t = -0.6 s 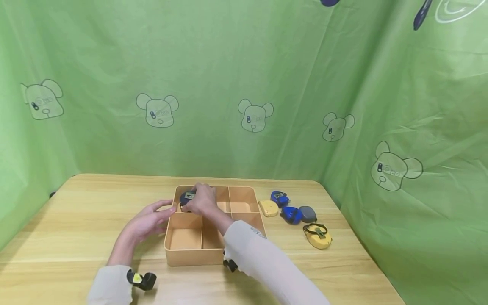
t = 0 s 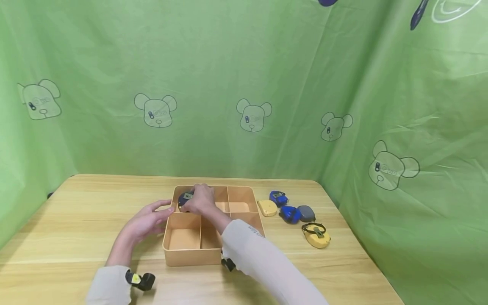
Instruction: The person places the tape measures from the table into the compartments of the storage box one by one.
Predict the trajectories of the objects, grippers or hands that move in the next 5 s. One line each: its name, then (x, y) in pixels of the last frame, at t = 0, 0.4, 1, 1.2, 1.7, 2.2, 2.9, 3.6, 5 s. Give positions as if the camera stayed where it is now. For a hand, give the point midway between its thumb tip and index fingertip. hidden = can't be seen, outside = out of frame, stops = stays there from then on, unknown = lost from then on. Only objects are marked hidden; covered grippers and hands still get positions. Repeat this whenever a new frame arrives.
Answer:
black tape measure: (187, 197) (187, 198) (184, 206) (184, 206) (184, 207) (188, 206) stops
right hand: (199, 201) (199, 202) (201, 203) (200, 203) (199, 200) (204, 193) (214, 189) (235, 183) (276, 193)

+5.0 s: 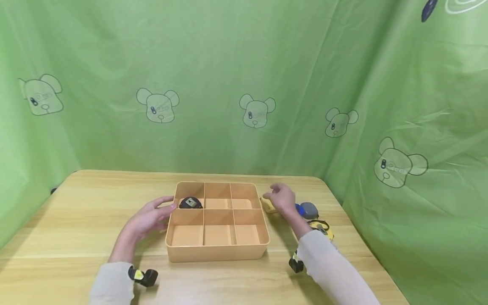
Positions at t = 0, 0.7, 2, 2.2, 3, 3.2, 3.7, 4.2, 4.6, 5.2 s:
right hand: (280, 190) (280, 198) (280, 200) (279, 201) (280, 203) (279, 204) (280, 204) (279, 204) (280, 202) (282, 199)

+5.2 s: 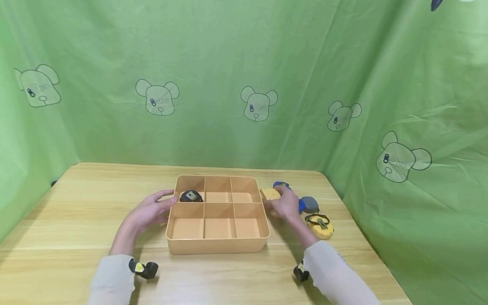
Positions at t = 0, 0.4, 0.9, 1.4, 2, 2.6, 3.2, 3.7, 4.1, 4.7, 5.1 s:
small yellow tape measure: (271, 194) (271, 191) (269, 187) (269, 184) (262, 182) (251, 183) (240, 188) (231, 193) (224, 196) (207, 202) (198, 207)
right hand: (282, 193) (283, 190) (280, 187) (280, 184) (272, 181) (261, 183) (250, 188) (240, 194) (234, 196) (216, 203) (208, 207)

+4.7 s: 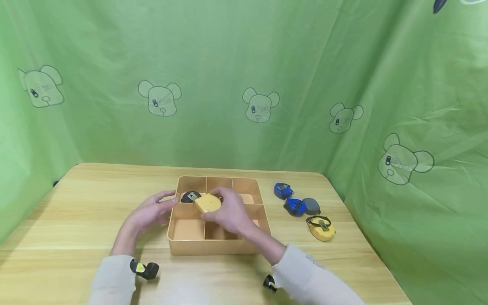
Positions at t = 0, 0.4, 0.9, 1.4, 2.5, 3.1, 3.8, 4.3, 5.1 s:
small yellow tape measure: (208, 203) (199, 208) (192, 213) (190, 216) (189, 221) (189, 222) stops
right hand: (217, 204) (209, 208) (202, 213) (201, 216) (199, 221) stops

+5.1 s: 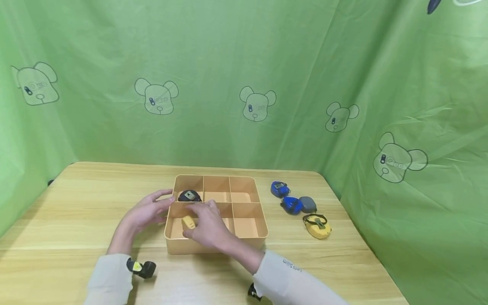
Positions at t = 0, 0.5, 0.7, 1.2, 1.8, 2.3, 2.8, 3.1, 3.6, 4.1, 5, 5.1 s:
small yellow tape measure: (188, 223) (184, 233) stops
right hand: (197, 219) (197, 219) (197, 219) (197, 219) (198, 217) (204, 212) (207, 209) (211, 205) (226, 194) (244, 184) (275, 178) (281, 178)

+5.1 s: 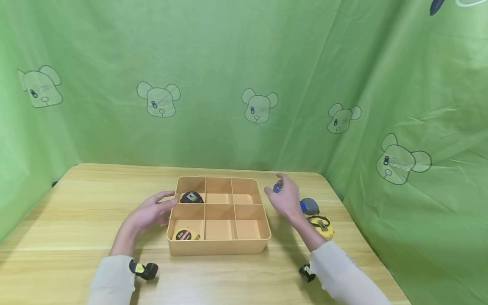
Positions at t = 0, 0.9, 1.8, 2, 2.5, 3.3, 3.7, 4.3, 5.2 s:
blue tape measure: (303, 206) (303, 206) (292, 204) (292, 204) (292, 203) (286, 205) stops
right hand: (283, 180) (299, 188) (305, 199) (304, 200) (303, 202) (296, 203) stops

